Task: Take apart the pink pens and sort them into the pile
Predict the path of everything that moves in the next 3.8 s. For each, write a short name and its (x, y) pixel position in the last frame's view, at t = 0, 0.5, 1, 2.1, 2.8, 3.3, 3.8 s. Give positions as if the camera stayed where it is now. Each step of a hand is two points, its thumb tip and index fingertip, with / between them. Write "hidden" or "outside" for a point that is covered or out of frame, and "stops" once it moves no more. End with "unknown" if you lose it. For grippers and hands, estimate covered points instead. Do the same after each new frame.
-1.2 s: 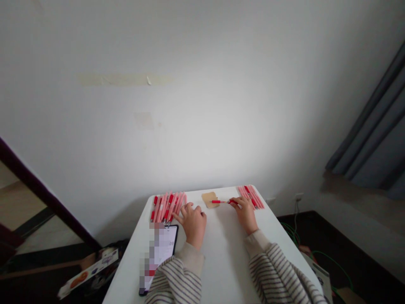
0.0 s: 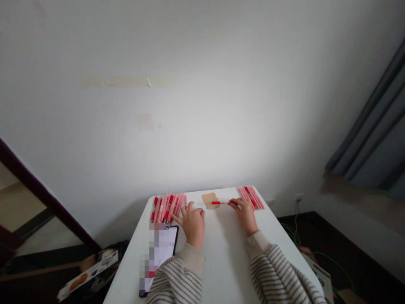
left hand: (202, 212)/(203, 212) (209, 211)/(208, 203) (209, 211)/(209, 208) (205, 212)/(204, 214) (205, 213)/(204, 215) (205, 212)/(205, 212) (215, 212)/(215, 207)

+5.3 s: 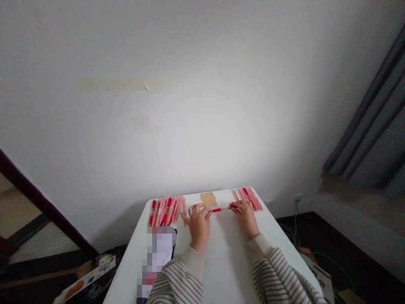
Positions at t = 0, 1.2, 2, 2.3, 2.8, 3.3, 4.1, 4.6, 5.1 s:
red rubber pen grip: (216, 210) (223, 204) (222, 204) (222, 204) (221, 205) (218, 208) (212, 208) stops
left hand: (210, 214)/(212, 211) (198, 216)/(199, 215) (203, 223)/(203, 220) (203, 222)/(203, 219) (209, 217)/(208, 212) (214, 213)/(215, 208) (207, 214)/(208, 210) (210, 214)/(209, 211) (210, 211)/(210, 208)

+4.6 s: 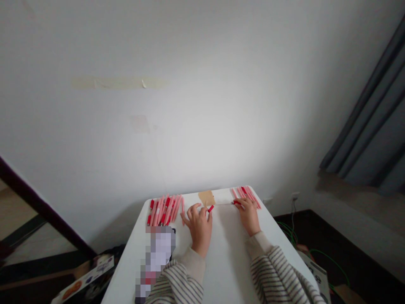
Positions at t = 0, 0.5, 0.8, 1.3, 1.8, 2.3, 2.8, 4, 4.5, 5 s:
left hand: (209, 213)/(208, 211) (209, 211)/(209, 207) (208, 210)/(208, 206) (210, 210)/(209, 206) (209, 210)/(208, 205) (213, 210)/(212, 202) (217, 209)/(217, 207) stops

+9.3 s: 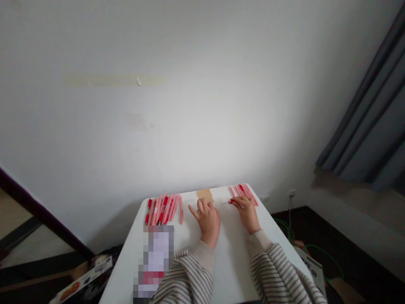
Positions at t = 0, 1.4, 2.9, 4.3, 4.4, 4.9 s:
red pen top with clip: (232, 201) (230, 205) (235, 202) (225, 201) stops
small red pen plunger: hidden hidden (219, 206) (211, 202) stops
left hand: (213, 209)/(212, 205) (218, 212)/(219, 211) (216, 211)/(216, 209) (209, 205)/(210, 203) stops
right hand: (233, 200)/(230, 201) (229, 205)/(226, 204) (235, 202)/(233, 201) (226, 207)/(221, 205) stops

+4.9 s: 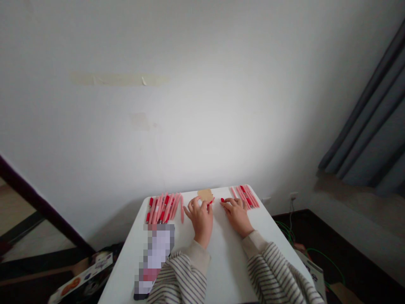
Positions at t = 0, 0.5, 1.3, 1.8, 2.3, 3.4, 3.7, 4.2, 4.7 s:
small red pen plunger: (211, 203) (217, 206) stops
left hand: (209, 205)/(210, 203) (215, 209)/(216, 207) (215, 211)/(215, 210) (214, 210)/(215, 209) (215, 210)/(215, 209) (206, 215)/(201, 207) (207, 218)/(201, 210) (207, 220)/(199, 210) (205, 222)/(200, 212)
right hand: (226, 207)/(220, 203) (224, 204)/(222, 199) (228, 201)/(227, 201) (228, 201)/(227, 201) (229, 201)/(227, 198) (222, 205)/(219, 205) (221, 206)/(219, 206) (223, 204)/(219, 204) (232, 208)/(225, 203)

